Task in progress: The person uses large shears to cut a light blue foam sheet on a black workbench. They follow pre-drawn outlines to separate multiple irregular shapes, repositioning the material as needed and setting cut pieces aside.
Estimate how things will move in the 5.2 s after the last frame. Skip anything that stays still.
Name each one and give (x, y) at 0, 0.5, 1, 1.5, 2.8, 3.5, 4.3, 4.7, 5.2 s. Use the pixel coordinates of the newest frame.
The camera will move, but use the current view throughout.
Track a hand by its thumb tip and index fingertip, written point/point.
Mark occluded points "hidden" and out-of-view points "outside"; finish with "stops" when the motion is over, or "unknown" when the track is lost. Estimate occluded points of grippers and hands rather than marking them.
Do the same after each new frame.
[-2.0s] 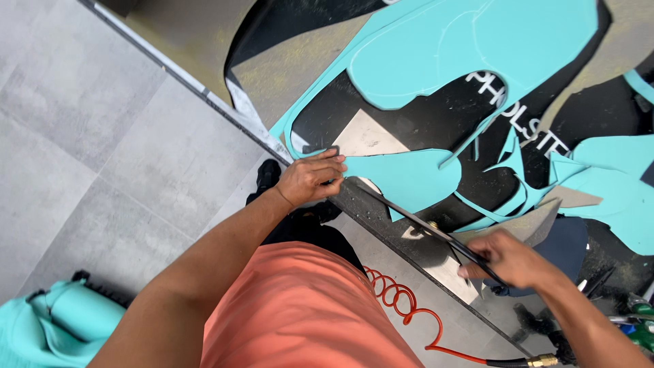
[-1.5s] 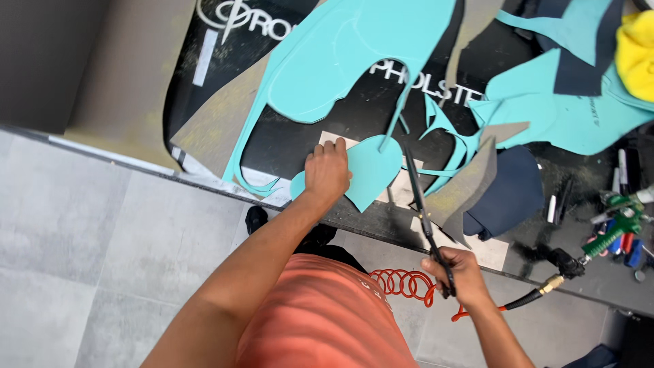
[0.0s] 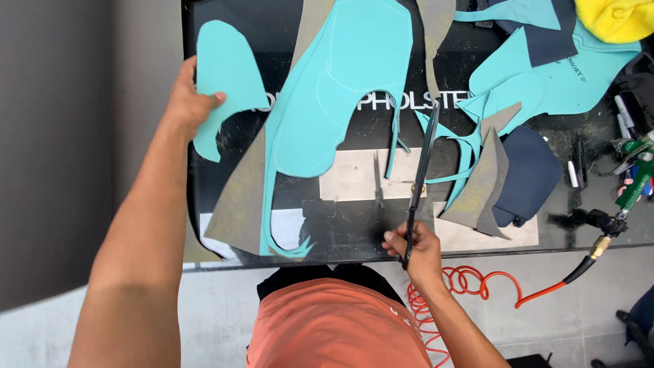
large black shears: (416, 194) (411, 221) (411, 219) (424, 227) (347, 247) (340, 247) (353, 253) (363, 224) (373, 221)
large light blue foam sheet: (337, 87) (337, 87) (336, 98) (342, 111) stops
left hand: (221, 93)/(200, 58) (251, 111)/(235, 87) (292, 149)/(278, 150) (311, 176)/(300, 156) (358, 156)/(365, 131) stops
right hand: (388, 235)/(400, 233) (383, 262)/(392, 266) (389, 260)/(399, 262) (408, 264)/(411, 273) (347, 277)/(325, 295) (322, 270)/(305, 281) (327, 291)/(334, 304) (355, 244)/(350, 275) (361, 250)/(365, 276)

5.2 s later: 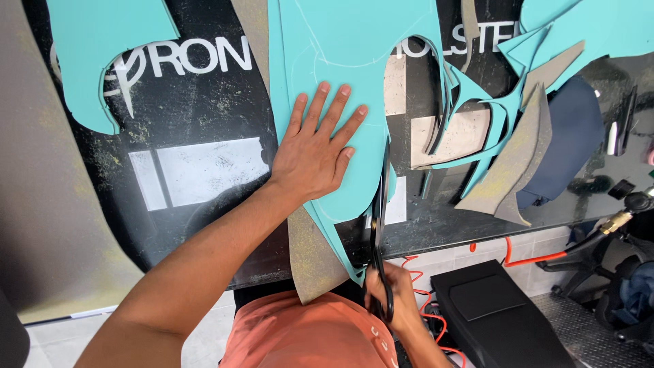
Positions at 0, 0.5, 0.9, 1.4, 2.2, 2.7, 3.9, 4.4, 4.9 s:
large black shears: (377, 225) (383, 209) (384, 198) (420, 236) (437, 181) (426, 181) (408, 229) (381, 253) (366, 259)
large light blue foam sheet: (335, 72) (332, 69) (335, 68) (344, 71) (359, 83) (357, 81) (353, 76) (352, 85) (343, 91)
right hand: (364, 269)/(369, 294) (367, 259)/(373, 271) (372, 245)/(379, 267) (450, 280)/(461, 297) (490, 192)/(508, 172) (475, 190)/(491, 171) (443, 264)/(458, 256) (400, 302)/(419, 299) (375, 307)/(398, 307)

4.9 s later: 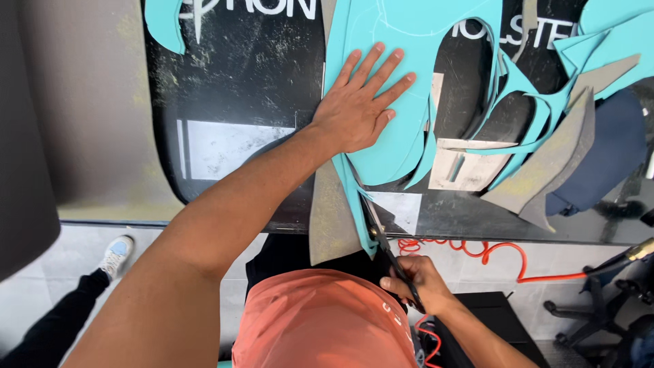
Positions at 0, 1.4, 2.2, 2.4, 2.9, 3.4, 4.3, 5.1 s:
large black shears: (378, 233) (351, 207) (350, 178) (350, 178) (351, 158) (343, 128) (421, 213) (371, 202)
large light blue foam sheet: (393, 51) (392, 41) (407, 31) (405, 31) (408, 25) (408, 30) (401, 50) (401, 52)
left hand: (396, 111)/(414, 73) (374, 87)/(403, 73) (354, 45)/(392, 32) (354, 44)/(392, 33) (338, 7)/(395, 29) (358, 5)/(395, 13) (368, 110)/(394, 87) (364, 111)/(393, 83)
right hand: (379, 281)/(402, 286) (343, 238)/(348, 251) (335, 210)/(340, 228) (331, 228)/(341, 236) (328, 199)/(342, 209) (325, 165)/(333, 185) (422, 258)/(440, 263) (350, 255)/(369, 260)

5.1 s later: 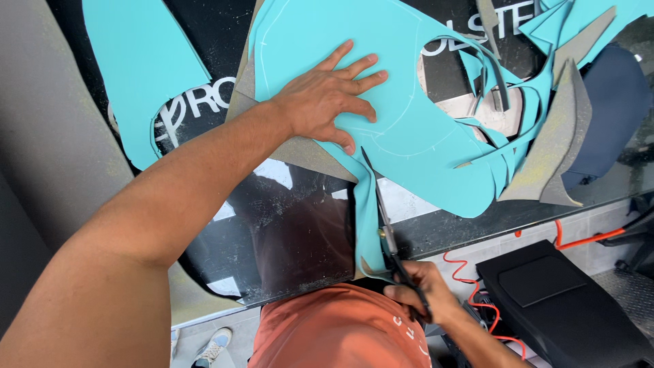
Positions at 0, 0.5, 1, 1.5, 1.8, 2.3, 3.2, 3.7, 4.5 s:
large black shears: (386, 231) (366, 222) (356, 222) (371, 250) (484, 261) (467, 250) (459, 167) (440, 161) (430, 180)
large light blue foam sheet: (368, 92) (366, 91) (361, 92) (361, 89) (369, 89) (358, 92) (367, 94) (359, 89) (355, 87)
left hand: (351, 158)/(371, 121) (351, 157)/(371, 120) (348, 159)/(369, 120) (350, 156)/(370, 119) (329, 135)/(359, 111) (324, 99)/(352, 93) (347, 170)/(326, 137) (345, 170)/(321, 137) (343, 172)/(320, 139)
right hand: (383, 291)/(402, 289) (349, 275)/(365, 286) (333, 272)/(348, 286) (351, 300)/(370, 314) (448, 308)/(459, 329) (483, 312)/(501, 315) (504, 188)/(514, 185) (481, 192)/(494, 180) (471, 223)/(484, 217)

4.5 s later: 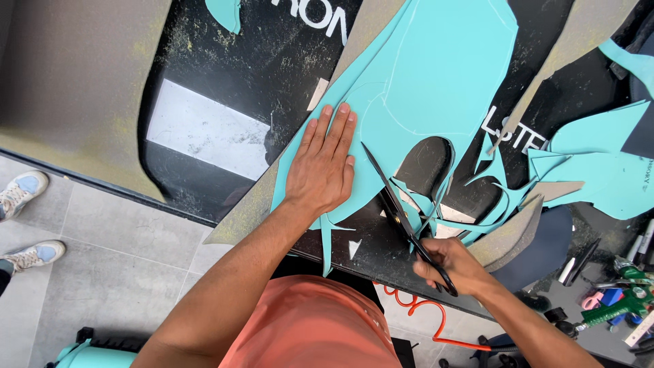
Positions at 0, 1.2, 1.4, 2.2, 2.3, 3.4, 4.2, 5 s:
large black shears: (401, 217) (388, 203) (387, 202) (346, 246) (338, 249) (358, 277) (288, 253) (365, 294)
curved light blue foam cutout: hidden hidden hidden hidden hidden (341, 217) (314, 198) (356, 224)
left hand: (350, 156)/(355, 115) (327, 138)/(395, 88) (328, 137)/(397, 88) (328, 136)/(396, 83) (326, 137)/(395, 84) (362, 132)/(414, 122) (362, 132)/(413, 120) (359, 132)/(419, 117)
right hand: (411, 269)/(421, 271) (396, 244)/(403, 258) (385, 243)/(398, 257) (323, 230)/(331, 245) (314, 236)/(321, 246) (326, 266)/(334, 273) (270, 227)/(274, 253) (332, 286)/(335, 285)

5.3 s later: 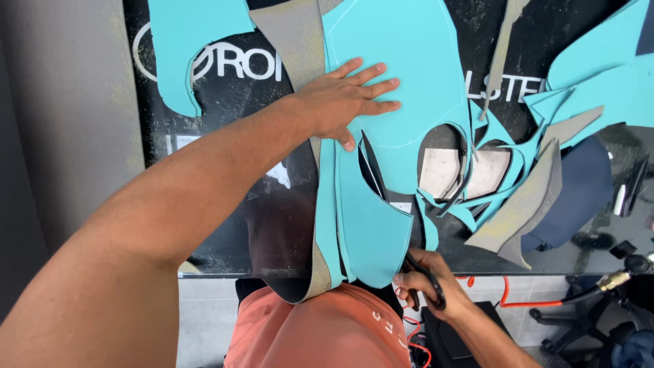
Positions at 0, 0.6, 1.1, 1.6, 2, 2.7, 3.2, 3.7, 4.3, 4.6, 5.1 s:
large black shears: (417, 268) (406, 265) (404, 264) (401, 257) (451, 202) (458, 206) (629, 270) outside (281, 129) (343, 129) (363, 157)
large light blue foam sheet: (388, 92) (389, 83) (389, 85) (391, 89) (381, 81) (369, 50) outside outside outside stops
curved light blue foam cutout: (373, 225) (369, 224) (367, 223) (368, 228) (371, 221) (386, 237) (494, 275) (530, 238) (303, 207) (295, 196) (294, 187)
left hand: (343, 149)/(398, 106) (343, 147)/(397, 104) (343, 148)/(396, 104) (342, 149)/(397, 106) (342, 147)/(396, 103) (338, 125)/(393, 77) (361, 50)/outside (398, 271)/(397, 253) (239, 243)/(235, 225) (225, 211)/(223, 175) (220, 184)/(230, 163)
right hand: (396, 280)/(399, 279) (381, 272)/(394, 282) (379, 260)/(385, 267) (384, 270)/(405, 280) (404, 246)/(412, 230) (412, 243)/(434, 233) (528, 302)/(555, 300) (570, 254)/(613, 247) (333, 178)/(325, 169) (352, 195)/(366, 187) (350, 216)/(359, 209)

